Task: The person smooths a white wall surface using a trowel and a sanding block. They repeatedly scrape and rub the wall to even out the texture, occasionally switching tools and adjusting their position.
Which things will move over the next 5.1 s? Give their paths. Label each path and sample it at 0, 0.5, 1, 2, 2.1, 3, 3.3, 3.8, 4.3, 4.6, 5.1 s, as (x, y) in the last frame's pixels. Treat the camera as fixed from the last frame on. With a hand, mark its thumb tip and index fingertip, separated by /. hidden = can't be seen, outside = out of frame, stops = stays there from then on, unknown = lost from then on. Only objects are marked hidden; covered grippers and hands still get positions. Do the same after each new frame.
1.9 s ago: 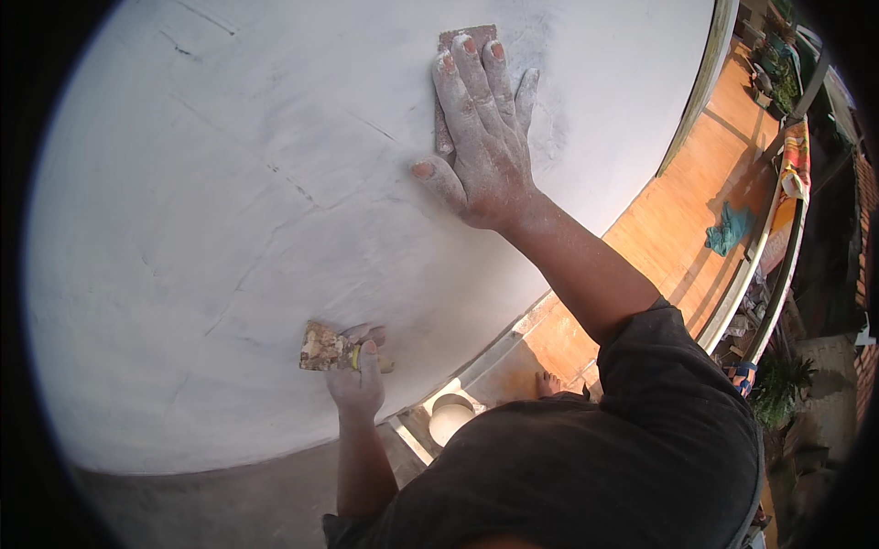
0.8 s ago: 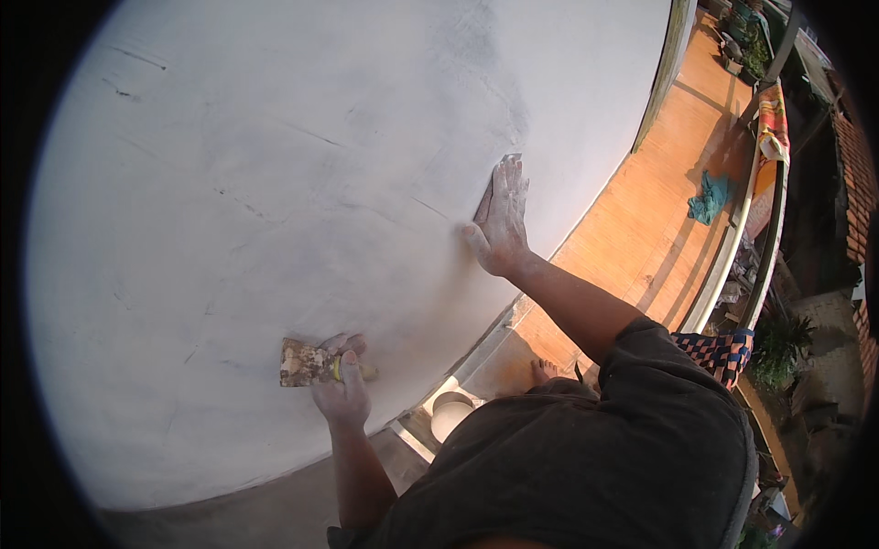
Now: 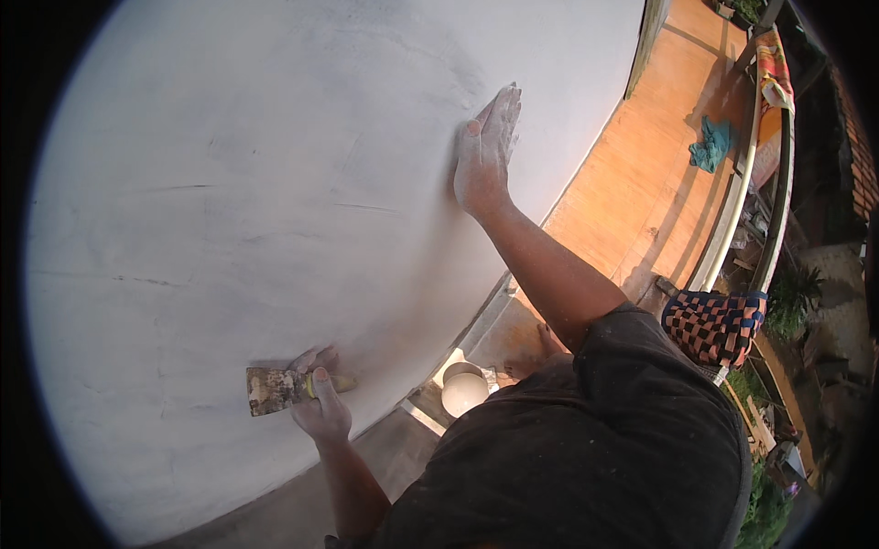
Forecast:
folded reddish-brown sandpaper: (492, 121) (425, 246) (479, 178) (403, 248) (444, 183) (495, 115) (492, 105) (431, 165) (400, 261) (435, 220) (460, 205)
right hand: (434, 172)/(490, 127) (407, 230)/(458, 180) (458, 176)/(494, 161) (401, 217)/(447, 176) (432, 178)/(473, 149) (429, 151)/(483, 120) (430, 142)/(484, 116) (394, 184)/(453, 136) (373, 252)/(420, 187) (420, 208)/(453, 170) (454, 214)/(455, 178)

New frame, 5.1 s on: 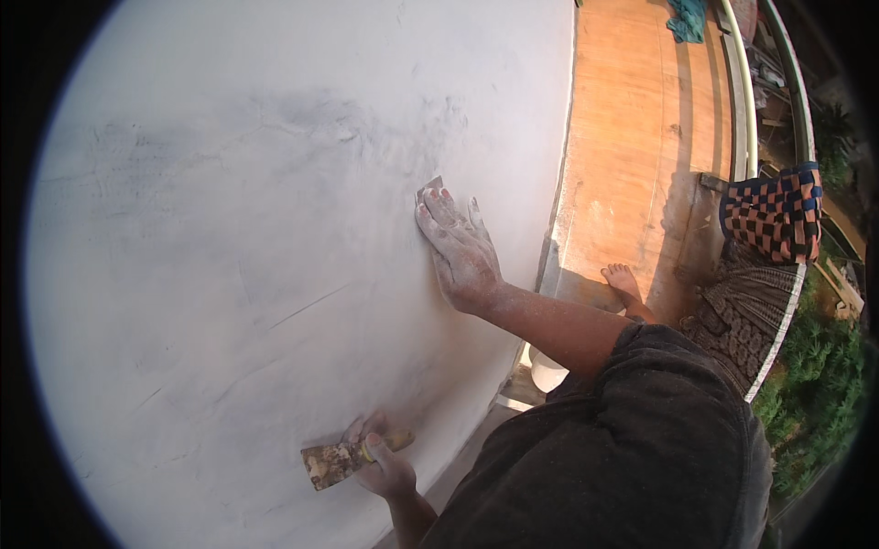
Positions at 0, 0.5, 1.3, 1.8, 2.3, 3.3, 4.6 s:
folded reddish-brown sandpaper: (437, 217) (470, 111) (493, 139) (451, 260) (454, 214) (459, 165) (427, 260)
right hand: (436, 230)/(416, 193) (421, 144)/(473, 112) (462, 147)/(496, 135) (431, 237)/(471, 199) (429, 220)/(465, 176) (436, 169)/(467, 143) (405, 248)/(437, 193)

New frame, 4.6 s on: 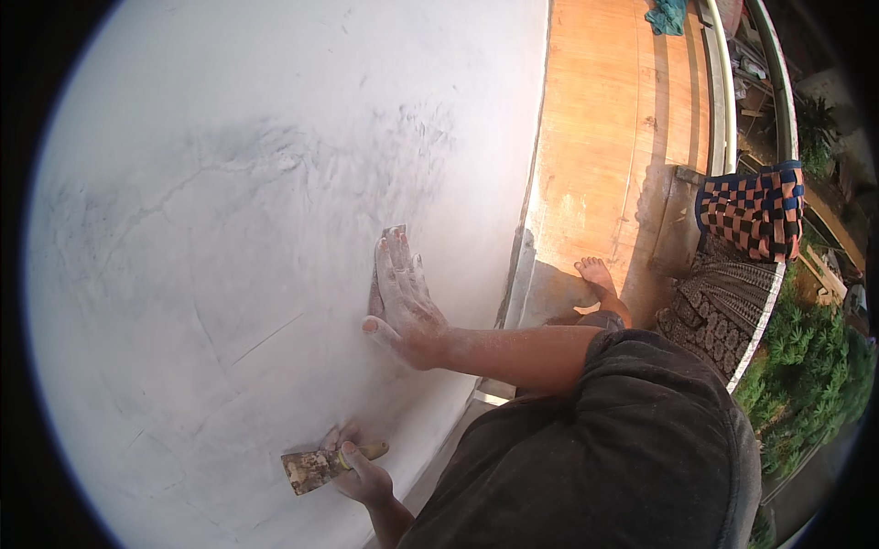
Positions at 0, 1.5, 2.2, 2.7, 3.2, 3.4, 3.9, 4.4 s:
folded reddish-brown sandpaper: (387, 272) (340, 330) (319, 243) (370, 300) (441, 130) (383, 295) (440, 183) (468, 160)
right hand: (364, 261)/(397, 201) (318, 347)/(319, 251) (290, 300)/(311, 183) (347, 299)/(375, 214) (396, 150)/(444, 129) (369, 267)/(407, 206) (413, 183)/(445, 170) (445, 158)/(461, 166)

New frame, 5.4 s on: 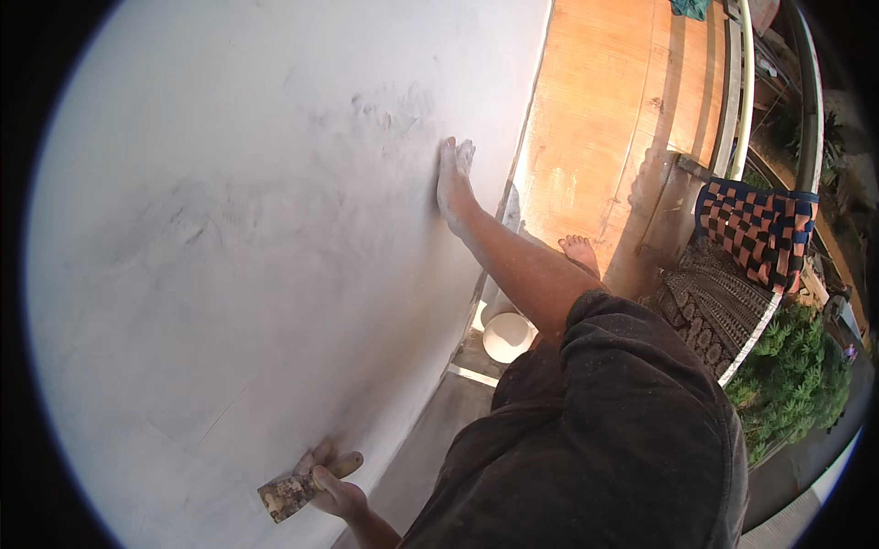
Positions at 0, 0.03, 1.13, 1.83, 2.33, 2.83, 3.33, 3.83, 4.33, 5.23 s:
plaster-crusted putty knife with yellow handle: (298, 491) (297, 491) (303, 491) (308, 486) (297, 486) (298, 476) (305, 467) (302, 468) (300, 472) (307, 434)
folded reddish-brown sandpaper: (455, 165) (470, 146) (437, 219) (445, 187) (388, 253) (459, 130) (426, 176) (379, 270) (437, 174) hidden
left hand: (316, 467)/(307, 450) (317, 467)/(307, 449) (318, 472)/(300, 454) (313, 476)/(301, 457) (309, 464)/(303, 450) (319, 455)/(311, 435) (324, 450)/(318, 430) (319, 449)/(314, 429) (316, 454)/(306, 437) (334, 434)/(322, 419)
right hand: (419, 213)/(441, 199) (419, 215)/(441, 202) (440, 195)/(458, 180) (435, 180)/(462, 160) (378, 243)/(410, 193) (440, 125)/(461, 129) (417, 156)/(448, 143) (380, 248)/(406, 191) (419, 181)/(445, 160) (439, 146)/(442, 152)

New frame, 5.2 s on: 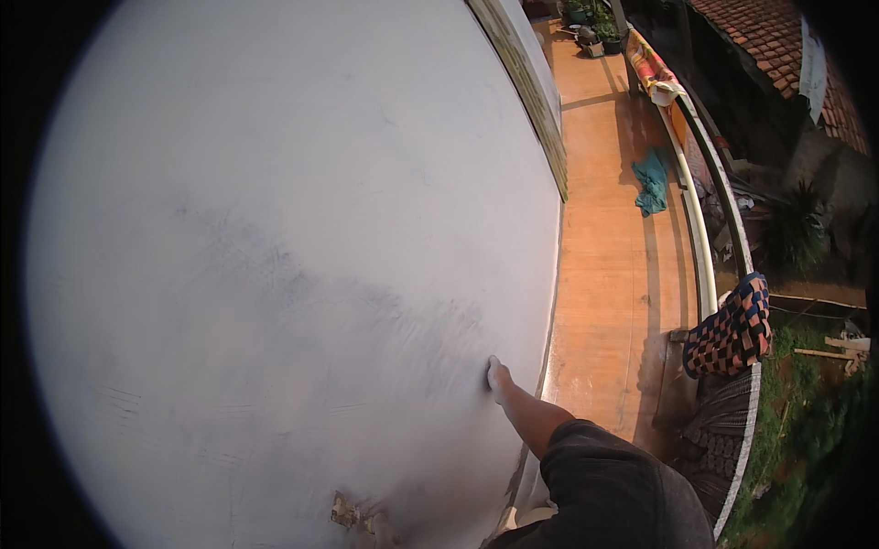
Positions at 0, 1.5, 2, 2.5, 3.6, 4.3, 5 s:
plaster-crusted putty knife with yellow handle: (354, 513) (460, 529) (465, 548) (462, 534) (462, 539) (480, 532) (460, 523)
folded reddish-brown sandpaper: hidden (480, 519) (485, 539) (482, 526) (483, 533) (495, 525) (487, 514)
left hand: (380, 518)/(373, 507) (473, 530)/(469, 530) outside (476, 535)/(475, 533) (474, 543)/(472, 539) (480, 531)/(478, 526) (473, 530)/(467, 521)
right hand: (484, 360)/(485, 368) (491, 362)/(500, 369) (472, 355)/(482, 359) (438, 344)/(452, 333) (691, 403)/(698, 377) (684, 434)/(683, 416) (496, 467)/(493, 439)

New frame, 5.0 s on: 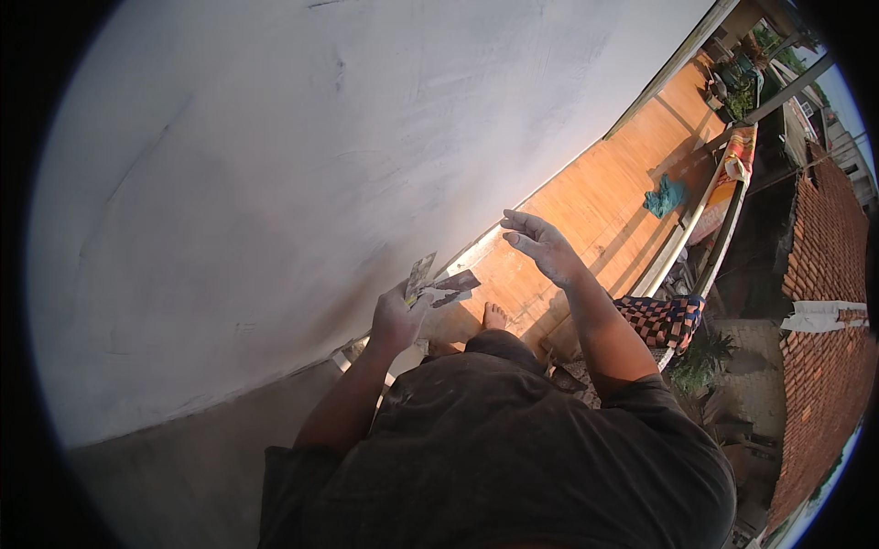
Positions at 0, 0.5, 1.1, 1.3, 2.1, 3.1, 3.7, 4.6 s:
plaster-crusted putty knife with yellow handle: (416, 283) (402, 277) (442, 240) (467, 243) (460, 246) (479, 242) (466, 246) (463, 281)
folded reddish-brown sandpaper: (455, 287) (444, 273) (489, 243) (496, 242) (494, 243) (494, 240) (485, 249) (503, 289)
left hand: (429, 298)/(422, 286) (420, 292)/(411, 281) (466, 252)/(456, 243) (488, 262)/(480, 259) (483, 261)/(482, 261) (481, 256)/(474, 254) (472, 263)/(465, 263) (486, 293)/(473, 284)
right hand: (511, 238)/(509, 216) (459, 267)/(461, 243) (513, 253)/(507, 253) (520, 261)/(511, 260) (502, 266)/(498, 259) (506, 266)/(546, 219) (490, 281)/(520, 244) (510, 288)/(500, 279)

